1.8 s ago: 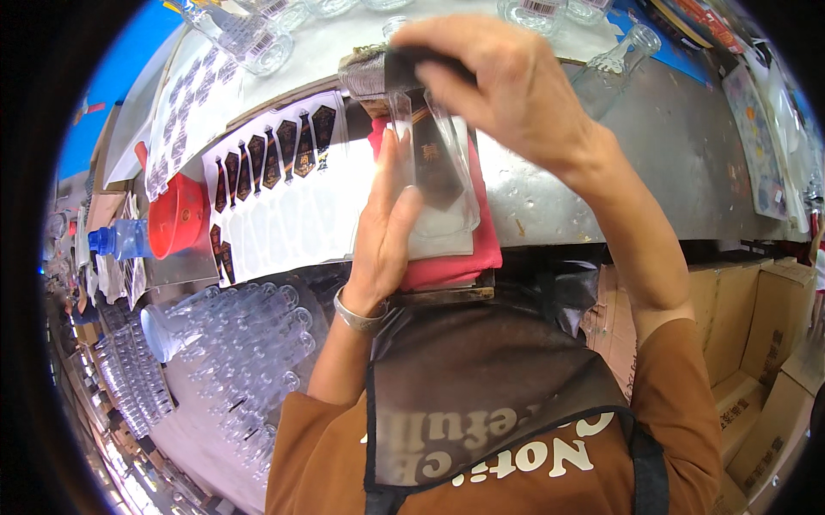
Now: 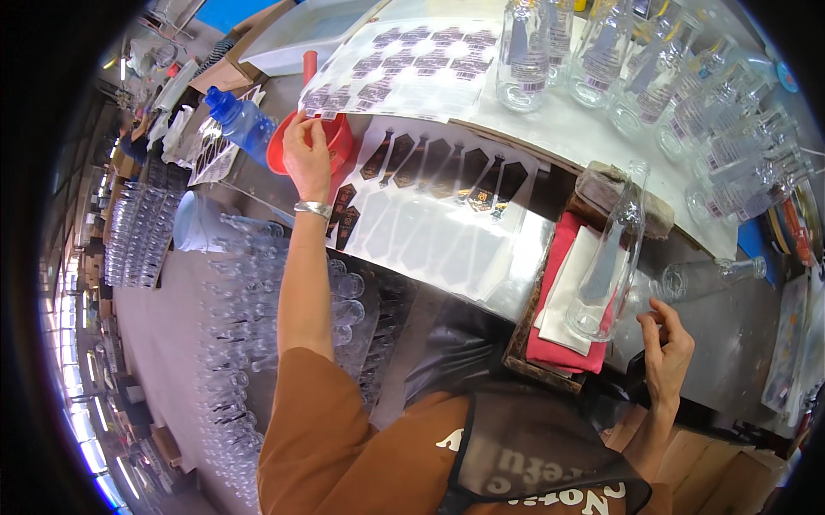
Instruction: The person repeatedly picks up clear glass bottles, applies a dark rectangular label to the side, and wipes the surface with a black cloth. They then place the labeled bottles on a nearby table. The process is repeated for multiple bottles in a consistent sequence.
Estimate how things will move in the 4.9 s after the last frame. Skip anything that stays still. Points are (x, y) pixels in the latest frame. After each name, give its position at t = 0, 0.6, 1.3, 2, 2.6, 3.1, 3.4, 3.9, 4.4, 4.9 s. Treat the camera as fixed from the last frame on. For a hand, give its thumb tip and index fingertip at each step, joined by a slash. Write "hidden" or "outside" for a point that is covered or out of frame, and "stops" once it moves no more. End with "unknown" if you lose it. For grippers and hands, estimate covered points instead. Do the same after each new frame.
flat black scraper: (635, 373) (639, 379) (629, 378) (632, 358) (618, 339) (616, 344) (615, 344) (614, 344) (621, 339) (666, 252)
clear barcode label: (316, 100) (292, 126) (404, 132) (617, 277) (605, 271) (603, 273) (602, 273) (603, 273) (607, 277) (607, 280)
left hand: (323, 124)/(318, 120) (280, 127)/(274, 131) (400, 123)/(400, 130) (603, 304)/(610, 276) (591, 283)/(618, 242) (595, 288)/(619, 248) stops
right hand: (647, 320)/(654, 300) (650, 329)/(658, 311) (636, 333)/(644, 309) (639, 304)/(639, 283) (618, 287)/(614, 264) (613, 287)/(615, 263) (612, 288)/(614, 262) (611, 289)/(613, 262) (630, 279)/(619, 265) (671, 252)/(675, 226)

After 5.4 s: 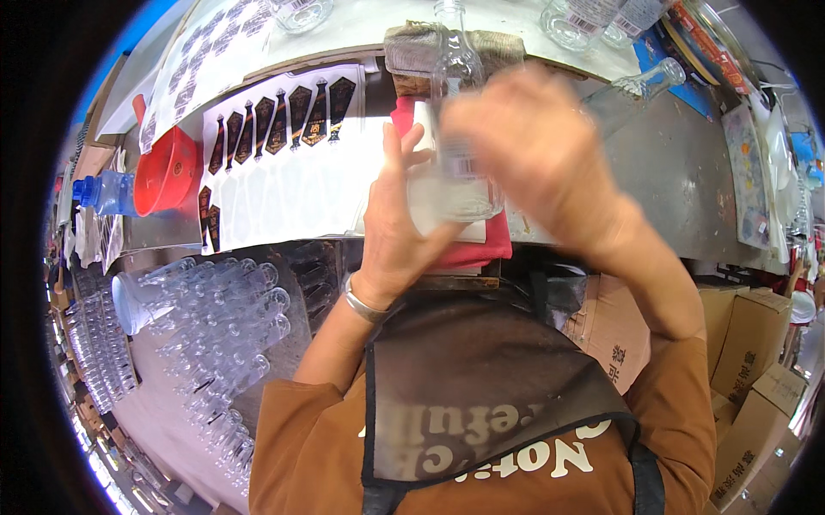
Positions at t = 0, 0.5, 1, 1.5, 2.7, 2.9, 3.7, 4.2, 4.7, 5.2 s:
clear glass bottle: (460, 116) (467, 129) (449, 117) (450, 128) (635, 201) (678, 150) (671, 95) (663, 62) stops
clear glass bottle: (623, 99) (623, 99) (623, 99) (623, 99) (623, 99) (623, 99) (623, 99) (501, 59) (452, 106) (460, 120)
flat black scraper: (458, 144) (435, 117) (442, 216) (506, 73) (699, 266) (718, 170) (679, 136) (541, 73) (495, 265) (549, 256)
clear barcode label: (460, 154) (474, 155) (446, 148) (450, 146) (654, 167) (680, 174) hidden hidden hidden hidden
left hand: (466, 216)/(389, 123) (465, 213)/(368, 126) (440, 225)/(376, 129) (445, 220)/(383, 129) (540, 237)/(525, 122) (505, 202)/(492, 118) (490, 177)/(486, 117) (499, 191)/(445, 75) (453, 161)/(416, 104) (249, 204)/(212, 203)
right hand: (482, 150)/(470, 128) (466, 149)/(448, 132) (485, 185)/(471, 167) (501, 101)/(496, 74) (695, 194)/(700, 155) (730, 120)/(732, 114) (674, 60)/(682, 41) outside (471, 202)/(491, 137) (550, 193)/(544, 167)

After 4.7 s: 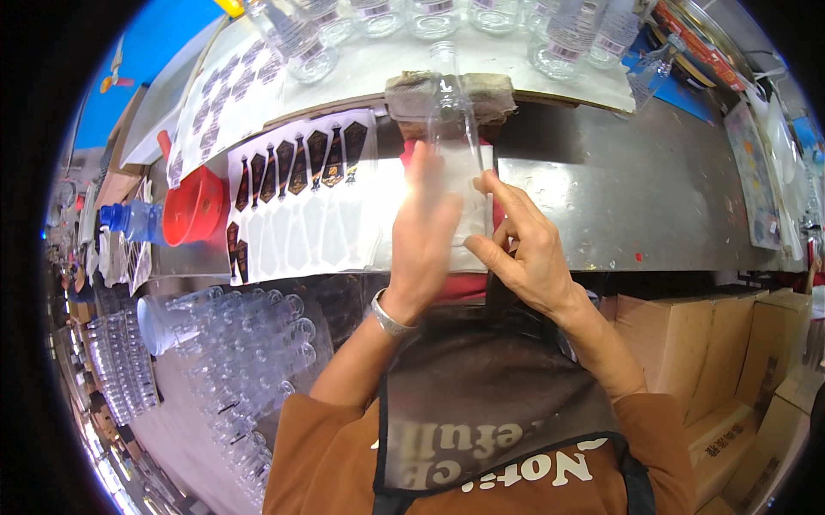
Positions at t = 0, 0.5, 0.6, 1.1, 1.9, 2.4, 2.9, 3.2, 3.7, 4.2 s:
flat black scraper: (500, 294) (555, 281) (547, 281) (546, 283) (555, 277) (510, 249) (510, 248) (518, 244) (518, 255) (516, 255)
dark tie-shaped label: (242, 259) (238, 249) (240, 253) (304, 251) (459, 131) (458, 178) (460, 170) stops
left hand: (456, 200)/(421, 148) (275, 239)/(239, 237) (291, 242)/(255, 236) (343, 263)/(311, 238) (457, 206)/(469, 191) (457, 171)/(462, 114) (460, 167)/(460, 111) (458, 173)/(433, 106) (445, 197)/(425, 146) (449, 195)/(424, 146)
right hand: (476, 236)/(490, 174) (551, 222)/(545, 197) (544, 220)/(539, 196) (543, 224)/(538, 207) (550, 222)/(547, 207) (471, 191)/(484, 149) (475, 189)/(482, 153) (473, 185)/(477, 150) (476, 199)/(479, 159) (477, 197)/(477, 162)

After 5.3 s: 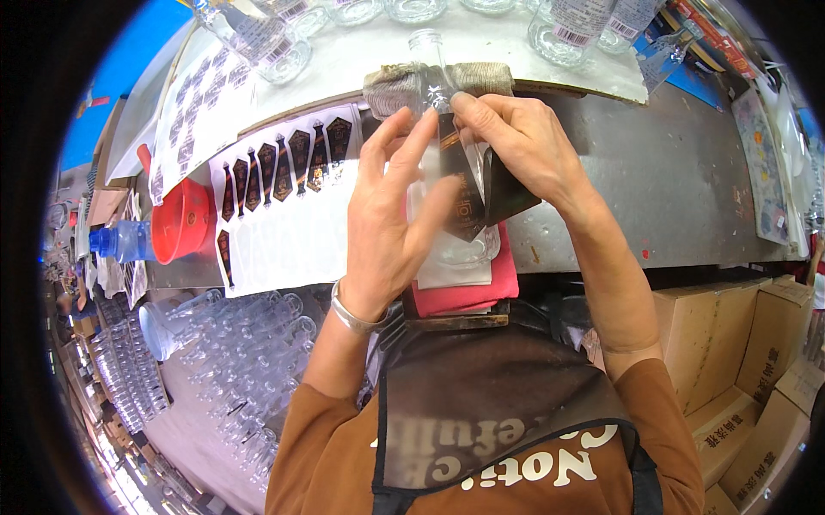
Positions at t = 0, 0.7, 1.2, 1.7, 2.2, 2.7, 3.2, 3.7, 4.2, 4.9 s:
flat black scraper: (508, 193) (533, 140) (471, 54) (467, 55) (460, 255) (469, 267) (477, 279) (491, 80) (529, 94) (517, 209)
left hand: (452, 188)/(432, 115) (450, 180)/(425, 109) (456, 184)/(392, 101) (476, 213)/(398, 112) (462, 264)/(386, 167) (468, 258)/(373, 169) (456, 260)/(374, 169) (455, 260)/(386, 173) (427, 91)/(428, 129) (410, 97)/(450, 120)
right hand: (453, 103)/(460, 128) (539, 119)/(529, 102) (465, 58)/(441, 28) (460, 64)/(445, 31) (497, 255)/(469, 245) (458, 144)/(445, 124) (511, 257)/(495, 253) (495, 100)/(482, 62) (546, 77)/(534, 41) (489, 137)/(453, 92)

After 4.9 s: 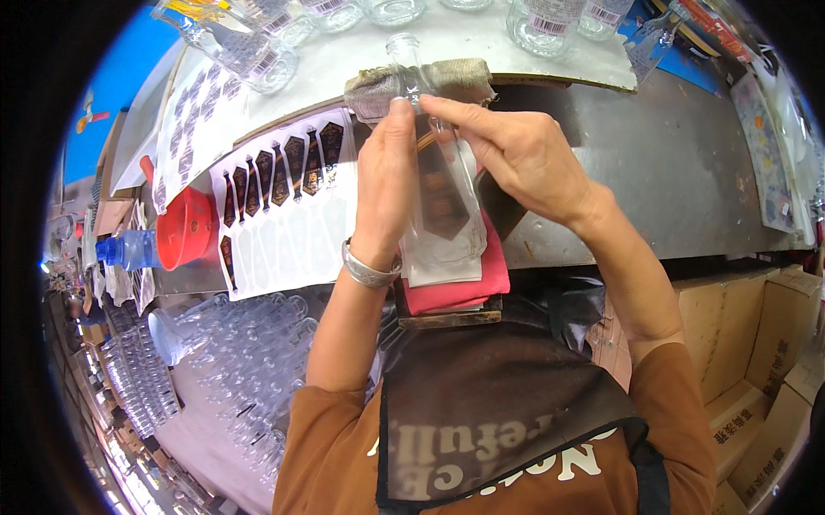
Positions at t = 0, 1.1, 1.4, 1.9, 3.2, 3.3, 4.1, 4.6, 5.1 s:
clear glass bottle: (434, 157) (420, 148) (420, 148) (423, 146) (452, 156) (452, 156) (434, 150) stops
flat black scraper: (500, 203) (417, 248) (450, 231) hidden (558, 274) (549, 269) (509, 307) (516, 302) (539, 261)
dark tie-shaped label: (440, 187) (422, 171) (422, 171) (422, 171) (422, 171) (422, 171) (431, 182) hidden hidden
clear barcode label: hidden hidden hidden hidden (140, 214) (140, 214) (333, 122) (436, 202) (437, 220)
left hand: (388, 100)/(434, 118) (334, 153)/(367, 140) (384, 199)/(353, 153) (448, 267)/(359, 181) (334, 193)/(261, 156) (211, 172)/(174, 176) (372, 181)/(357, 129) (437, 201)/(419, 133) (413, 190)/(396, 134)
right hand: (468, 133)/(428, 91) (441, 199)/(403, 193) (468, 223)/(440, 209) (431, 208)/(416, 196) (524, 212)/(522, 182) (522, 208)/(519, 179) (475, 248)/(476, 176) (472, 249)/(477, 180) (489, 201)/(483, 151)

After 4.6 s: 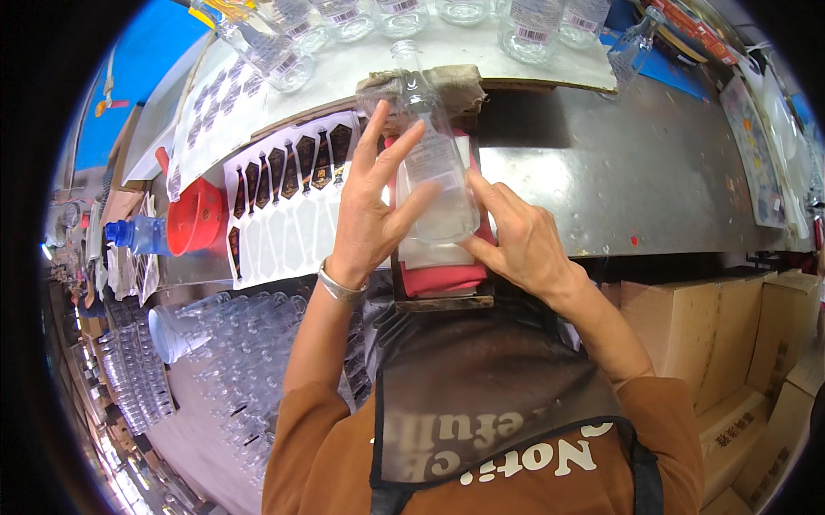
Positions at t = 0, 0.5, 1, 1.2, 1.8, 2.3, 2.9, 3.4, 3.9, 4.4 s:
flat black scraper: (509, 286) (531, 248) (502, 238) (501, 236) (505, 233) (483, 154) (400, 70) (419, 207) (464, 205) (448, 85)
clear barcode label: (433, 165) (433, 179) (432, 179) (433, 178) (433, 177) (430, 178) (423, 179) (415, 180) (429, 176) (434, 175)
left hand: (436, 187)/(423, 124) (415, 175)/(403, 125) (435, 189)/(424, 136) (434, 186)/(422, 132) (437, 191)/(421, 133) (437, 192)/(419, 132) (469, 237)/(370, 160) (459, 243)/(362, 166) (443, 242)/(370, 164) (456, 238)/(374, 161)
right hand: (468, 236)/(473, 170) (484, 190)/(480, 148) (446, 178)/(455, 144) (445, 177)/(453, 142) (450, 175)/(452, 140) (483, 150)/(475, 123) (416, 72)/(399, 57) (438, 204)/(423, 179) (491, 218)/(480, 207) (443, 93)/(437, 73)

